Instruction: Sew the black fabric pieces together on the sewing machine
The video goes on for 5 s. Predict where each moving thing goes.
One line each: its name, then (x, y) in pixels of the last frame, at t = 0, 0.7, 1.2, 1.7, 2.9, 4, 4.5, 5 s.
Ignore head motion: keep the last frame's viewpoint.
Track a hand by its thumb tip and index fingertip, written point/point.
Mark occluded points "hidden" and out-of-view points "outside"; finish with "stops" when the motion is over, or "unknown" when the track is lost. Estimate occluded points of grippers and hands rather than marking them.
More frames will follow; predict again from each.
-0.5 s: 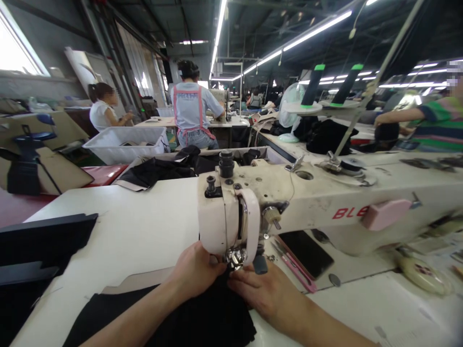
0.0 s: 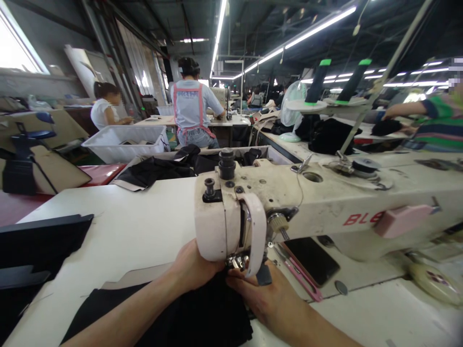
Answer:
black fabric piece with beige band: (172, 316) (153, 314) (149, 316) (148, 316) (152, 297) (151, 274) (194, 311) (198, 307)
right hand: (234, 282)/(225, 288) (235, 287)/(227, 291) (244, 307)/(230, 297) (248, 336)/(230, 309) (235, 318)/(225, 317) (248, 308)/(227, 281) (255, 314)/(234, 282) outside/(220, 340)

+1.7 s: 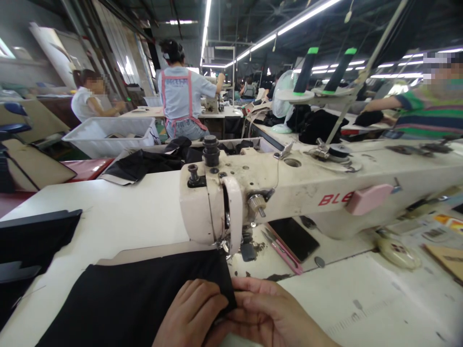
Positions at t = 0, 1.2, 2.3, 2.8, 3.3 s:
black fabric piece with beige band: (141, 297) (145, 281) (143, 262) (187, 291) (190, 287)
left hand: (229, 317)/(229, 308) (207, 250)/(218, 252) (195, 228)/(197, 240) (184, 255)/(190, 245) (200, 308)/(214, 288)
right hand: (234, 305)/(220, 286) (224, 293)/(216, 294) (236, 285)/(217, 264) (242, 288)/(224, 263) (227, 331)/(211, 312)

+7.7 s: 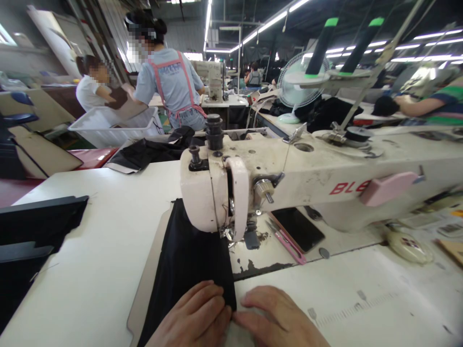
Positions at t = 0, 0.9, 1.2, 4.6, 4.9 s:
black fabric piece with beige band: (190, 268) (182, 232) (182, 221) (166, 266) (166, 267)
left hand: (229, 321)/(233, 314) (208, 274)/(225, 264) (208, 244)/(220, 241) (203, 287)/(237, 257) unknown
right hand: (244, 330)/(232, 318) (232, 275)/(222, 261) (234, 272)/(223, 258) (238, 255)/(236, 268) (229, 258)/(237, 270)

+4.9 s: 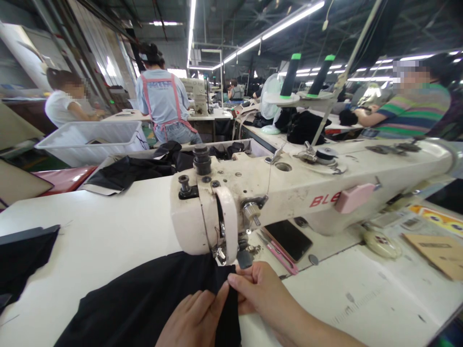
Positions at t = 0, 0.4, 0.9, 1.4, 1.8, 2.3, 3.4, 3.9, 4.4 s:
black fabric piece with beige band: (156, 302) (151, 303) (141, 298) (140, 293) (140, 292) (129, 307) (130, 285) (133, 283) (132, 280)
right hand: (223, 280)/(232, 292) (224, 280)/(224, 291) (228, 306)/(210, 281) (226, 293)/(210, 274) (224, 284)/(212, 271) (244, 307)/(228, 301) (226, 316)/(215, 275) (230, 309)/(215, 277) (246, 299)/(221, 277)

